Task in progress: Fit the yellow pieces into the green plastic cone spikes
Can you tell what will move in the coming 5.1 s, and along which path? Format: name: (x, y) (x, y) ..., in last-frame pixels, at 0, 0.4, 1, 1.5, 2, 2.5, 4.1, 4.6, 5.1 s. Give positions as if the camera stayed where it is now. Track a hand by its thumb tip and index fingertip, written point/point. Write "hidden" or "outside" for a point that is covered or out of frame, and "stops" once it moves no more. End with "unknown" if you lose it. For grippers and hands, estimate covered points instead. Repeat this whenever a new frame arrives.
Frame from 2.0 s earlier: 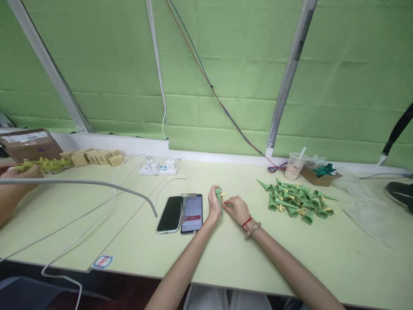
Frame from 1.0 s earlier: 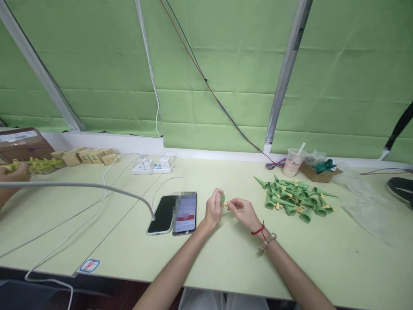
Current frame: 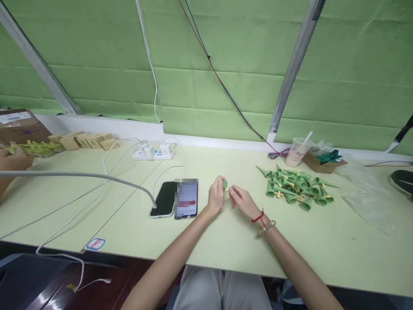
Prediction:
green plastic cone spike: (264, 171) (264, 171) (264, 171) (264, 171) (264, 171) (264, 171) (261, 169) (253, 172) (244, 176)
left hand: (220, 179)/(227, 185) (221, 179)/(226, 184) (227, 180)/(227, 185) (228, 179)/(227, 184) (228, 179)/(227, 186) (225, 179)/(226, 185) (235, 188)/(234, 181) (232, 188)/(236, 181) (234, 189)/(235, 173)
right hand: (230, 187)/(232, 198) (230, 189)/(231, 196) (229, 189)/(233, 199) (231, 189)/(234, 199) (229, 190)/(232, 200) (231, 187)/(232, 197) (261, 171)/(258, 169) (257, 177)/(252, 177) (247, 181)/(242, 173)

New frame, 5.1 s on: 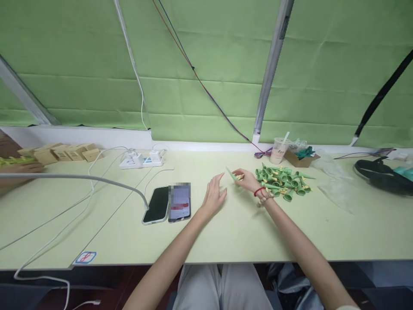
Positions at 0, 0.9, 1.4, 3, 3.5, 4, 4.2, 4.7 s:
green plastic cone spike: (233, 176) (221, 182) stops
left hand: (225, 189)/(224, 174) (226, 182)/(226, 190) stops
right hand: (236, 180)/(231, 174) (227, 183)/(226, 186) (226, 185)/(227, 187) stops

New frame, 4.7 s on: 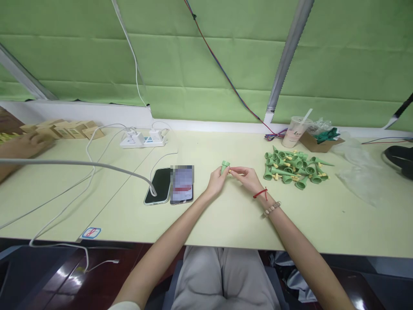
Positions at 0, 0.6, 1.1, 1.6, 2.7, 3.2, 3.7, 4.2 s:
green plastic cone spike: (224, 167) (223, 167) (223, 166) (230, 168) stops
small yellow plastic piece: hidden hidden (226, 170) (234, 174) stops
left hand: (229, 167)/(230, 173) (229, 166)/(228, 175) (221, 161)/(224, 174) (229, 166)/(231, 174) stops

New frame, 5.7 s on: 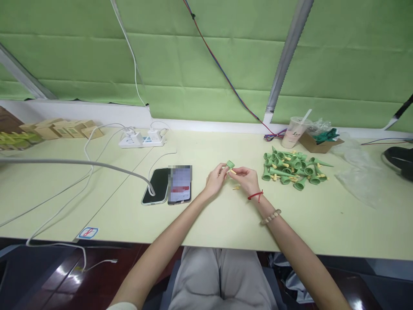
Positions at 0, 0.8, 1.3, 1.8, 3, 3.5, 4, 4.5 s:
green plastic cone spike: (229, 166) (230, 167) (230, 167) (208, 157) (209, 168) (209, 168) (195, 174) (194, 158)
small yellow plastic piece: (232, 172) (229, 174) (230, 173) (232, 176) (255, 159) (260, 156) (232, 174) (223, 151)
left hand: (228, 167)/(230, 169) (227, 167)/(231, 168) (226, 168)/(229, 168) (212, 160)/(212, 160) (248, 200)/(250, 202) (243, 163)/(244, 169) (211, 168)/(209, 164) (201, 155)/(198, 152)
right hand: (229, 173)/(231, 171) (229, 175)/(229, 173) (228, 175)/(232, 172) (231, 174)/(234, 175) (251, 158)/(251, 157) (255, 155)/(256, 154) (228, 175)/(226, 175) (215, 153)/(217, 154)

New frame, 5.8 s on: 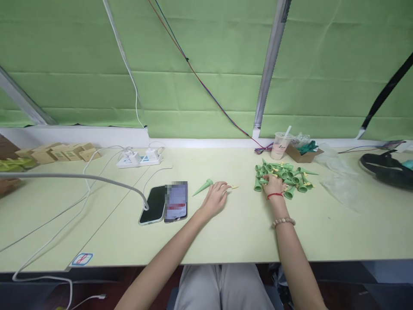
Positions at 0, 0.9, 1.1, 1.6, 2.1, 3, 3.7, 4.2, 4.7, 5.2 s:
green plastic cone spike: hidden (225, 186) (224, 182) (219, 180) (218, 182) (219, 180) (220, 181) (217, 181) (218, 183) (223, 181)
left hand: (225, 193)/(232, 188) (226, 184)/(233, 184) (225, 183)/(226, 180) (225, 183)/(227, 182) (225, 183)/(224, 185) (224, 180)/(226, 184) (224, 181)/(225, 185) (222, 179)/(223, 183) (219, 177)/(224, 185) (225, 181)/(223, 191)
right hand: (264, 185)/(262, 179) (226, 184)/(224, 176) (230, 177)/(227, 178) (225, 182)/(226, 185) (224, 183)/(226, 186) (226, 182)/(226, 181) (227, 183)/(225, 181) (229, 182)/(228, 181) (231, 180)/(230, 179) (224, 187)/(227, 189)

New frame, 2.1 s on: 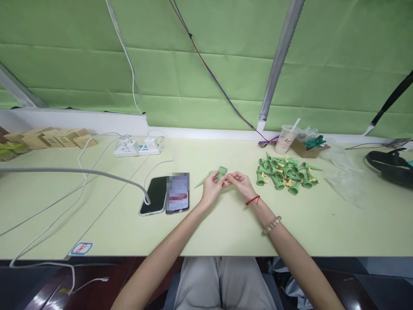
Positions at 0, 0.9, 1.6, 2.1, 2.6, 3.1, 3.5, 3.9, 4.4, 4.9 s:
green plastic cone spike: (221, 174) (222, 172) (223, 174) (220, 174) (221, 175) (226, 173) stops
left hand: (229, 175)/(227, 178) (228, 172)/(229, 176) (227, 173)/(228, 177) (225, 172)/(226, 175) (223, 169)/(227, 177) (228, 173)/(226, 183) (225, 171)/(223, 180) stops

